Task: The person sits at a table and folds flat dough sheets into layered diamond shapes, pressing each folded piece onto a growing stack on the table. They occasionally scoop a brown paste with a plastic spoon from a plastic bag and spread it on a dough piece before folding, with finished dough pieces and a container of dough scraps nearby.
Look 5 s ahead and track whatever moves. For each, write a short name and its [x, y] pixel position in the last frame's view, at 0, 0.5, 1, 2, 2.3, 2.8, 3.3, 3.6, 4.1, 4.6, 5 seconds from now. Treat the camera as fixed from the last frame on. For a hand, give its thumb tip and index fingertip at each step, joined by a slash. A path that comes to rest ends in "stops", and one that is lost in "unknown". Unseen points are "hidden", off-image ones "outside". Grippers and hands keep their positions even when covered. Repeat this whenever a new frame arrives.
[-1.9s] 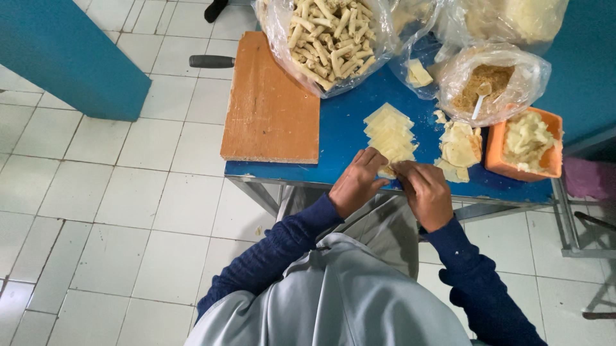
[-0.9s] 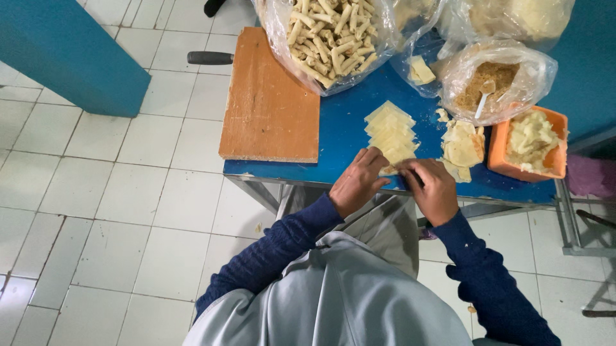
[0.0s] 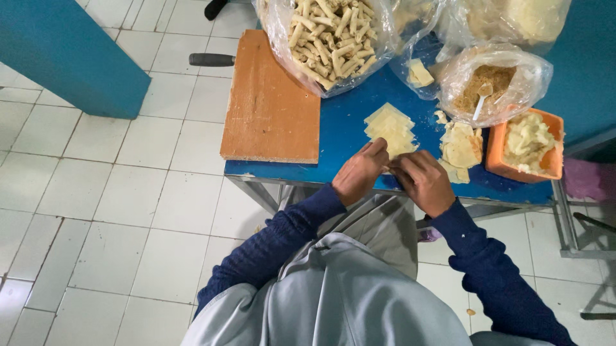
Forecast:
white plastic spoon: [481, 101] [481, 101] [481, 101] [481, 101] [481, 102] [482, 103] [489, 107] [476, 110] [479, 108] [470, 131] [410, 163]
thin pale dough wrapper: [389, 165] [388, 161] [389, 160] [385, 145] hidden hidden hidden hidden hidden hidden hidden
left hand: [385, 168]/[383, 165] [384, 163]/[385, 159] [386, 163]/[384, 157] [382, 188]/[386, 166] [382, 188]/[389, 168] [383, 187]/[389, 170] [376, 172]/[368, 159] [376, 170]/[370, 158] [376, 166]/[370, 155] [376, 164]/[369, 155] [374, 160]/[371, 158]
right hand: [395, 170]/[394, 163] [395, 163]/[396, 157] [396, 165]/[396, 158] [393, 152]/[388, 122] [419, 56]/[414, 27] [488, 115]/[493, 112] [497, 128]/[497, 120] [490, 133]/[488, 126] [499, 124]/[497, 120] [495, 156]/[491, 144] [440, 181]/[433, 171]

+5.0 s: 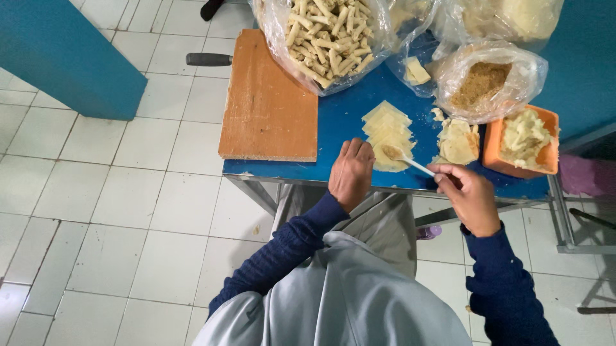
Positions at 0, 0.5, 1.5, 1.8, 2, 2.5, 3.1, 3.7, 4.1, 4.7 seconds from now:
white plastic spoon: [408, 161] [403, 162] [482, 100] stops
left hand: [372, 158]/[370, 156] [373, 167]/[379, 156] [372, 166]/[379, 153] [372, 169]/[379, 157] [371, 168]/[377, 156] [374, 165]/[379, 158] [385, 178]/[385, 160] [382, 153]/[384, 154] [380, 162]/[385, 157] [385, 166]/[385, 155]
right hand: [438, 178]/[431, 168] [442, 178]/[435, 170] [487, 120]/[487, 108] [417, 161]/[419, 153] [410, 165]/[415, 159] [410, 161]/[409, 156] [402, 165]/[401, 161] [400, 159]/[394, 153] [394, 162]/[397, 157] [394, 158]/[397, 155]

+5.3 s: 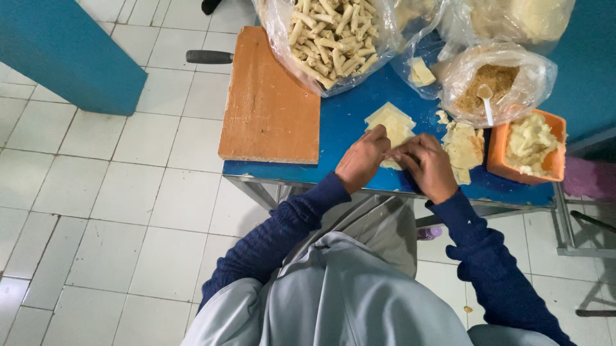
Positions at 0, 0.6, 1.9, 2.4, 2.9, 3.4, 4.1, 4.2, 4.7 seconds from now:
white plastic spoon: [487, 105] [487, 105] [487, 105] [487, 105] [487, 105] [488, 103] [489, 101] [494, 98] [472, 111]
clear plastic bag of dough rolls: [332, 37] [332, 37] [333, 27] [331, 19] [329, 20] [330, 21] [329, 30] stops
left hand: [388, 156]/[385, 154] [378, 167]/[382, 156] [362, 146]/[367, 137] [289, 40]/[284, 5] [281, 55]/[290, 7] [320, 67]/[313, 45] [381, 160]/[369, 146] stops
right hand: [396, 155]/[397, 151] [405, 163]/[399, 151] [395, 42]/[390, 29] [308, 26]/outside outside [450, 53]/[441, 43] [490, 109]/[494, 110] [500, 116]/[499, 111] [476, 126]/[479, 116]

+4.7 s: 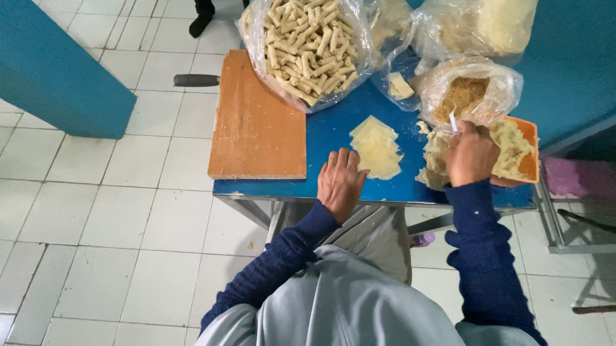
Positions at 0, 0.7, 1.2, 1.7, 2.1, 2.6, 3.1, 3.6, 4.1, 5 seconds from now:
white plastic spoon: [452, 120] [456, 119] [456, 121] [439, 141] [395, 170] [391, 171] [462, 121] [460, 112] stops
left hand: [366, 174]/[357, 161] [365, 173]/[353, 165] [364, 174]/[355, 165] [365, 173]/[361, 163] [363, 170]/[360, 162] [360, 171]/[366, 160] [360, 171]/[369, 156] [365, 170]/[367, 154] [369, 171]/[373, 152] [373, 163]/[375, 163]
right hand: [457, 133]/[459, 124] [465, 138]/[465, 129] [471, 138]/[467, 130] [461, 163]/[456, 151] [420, 180]/[417, 172] [429, 183]/[419, 174] [484, 141]/[483, 136] [400, 170]/[404, 163] [404, 170]/[398, 161] [390, 161]/[392, 157]

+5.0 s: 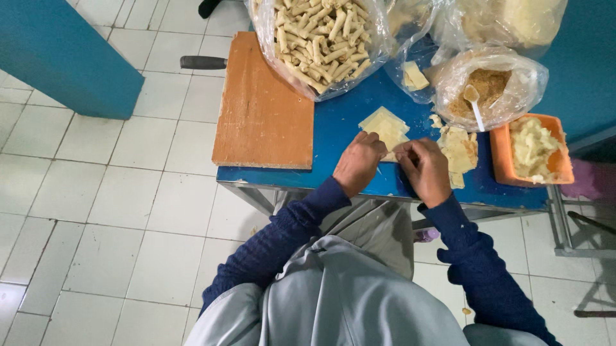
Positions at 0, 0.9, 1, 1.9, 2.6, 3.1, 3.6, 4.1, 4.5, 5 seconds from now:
thin pale dough wrapper: [390, 156] [387, 159] [387, 159] [386, 156] [385, 154] [385, 153] [383, 142] [388, 133] hidden hidden
left hand: [380, 156]/[382, 156] [380, 161]/[383, 156] [380, 164]/[382, 157] [381, 159]/[384, 151] [381, 159]/[383, 150] [373, 157]/[377, 143] [374, 177]/[382, 164] [372, 180]/[385, 163] [371, 179]/[384, 164] [373, 164]/[364, 151]
right hand: [399, 154]/[401, 151] [391, 164]/[396, 156] [393, 165]/[396, 153] [390, 157]/[393, 154] [393, 155]/[394, 150] [392, 157]/[395, 150] [399, 147]/[387, 127] [388, 135]/[383, 105] [461, 55]/[458, 43] [471, 125]/[482, 117]

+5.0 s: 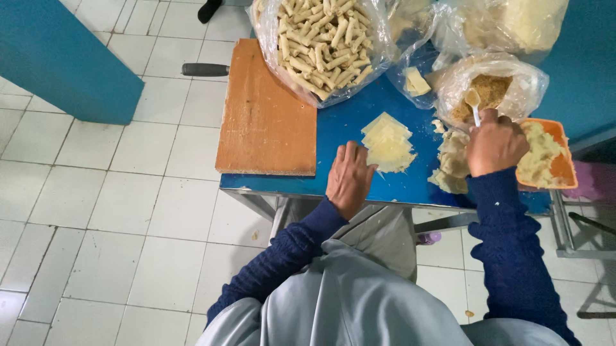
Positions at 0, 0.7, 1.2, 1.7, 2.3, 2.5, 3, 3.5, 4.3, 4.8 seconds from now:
white plastic spoon: [475, 109] [475, 104] [426, 159] [402, 160] [495, 119] [484, 106] [475, 108] stops
left hand: [375, 169]/[366, 156] [373, 165]/[370, 156] [369, 163]/[369, 152] [370, 160]/[371, 144] [380, 168]/[380, 149] [383, 174]/[382, 152] [384, 171]/[383, 150] [383, 170]/[383, 152] stops
right hand: [473, 128]/[483, 120] [483, 120]/[481, 118] [442, 176]/[440, 166] [433, 173]/[422, 161] [516, 142]/[512, 133] [496, 127]/[497, 115] [411, 157]/[415, 155] [408, 170]/[397, 155] [401, 152]/[403, 149] [397, 161]/[394, 154]

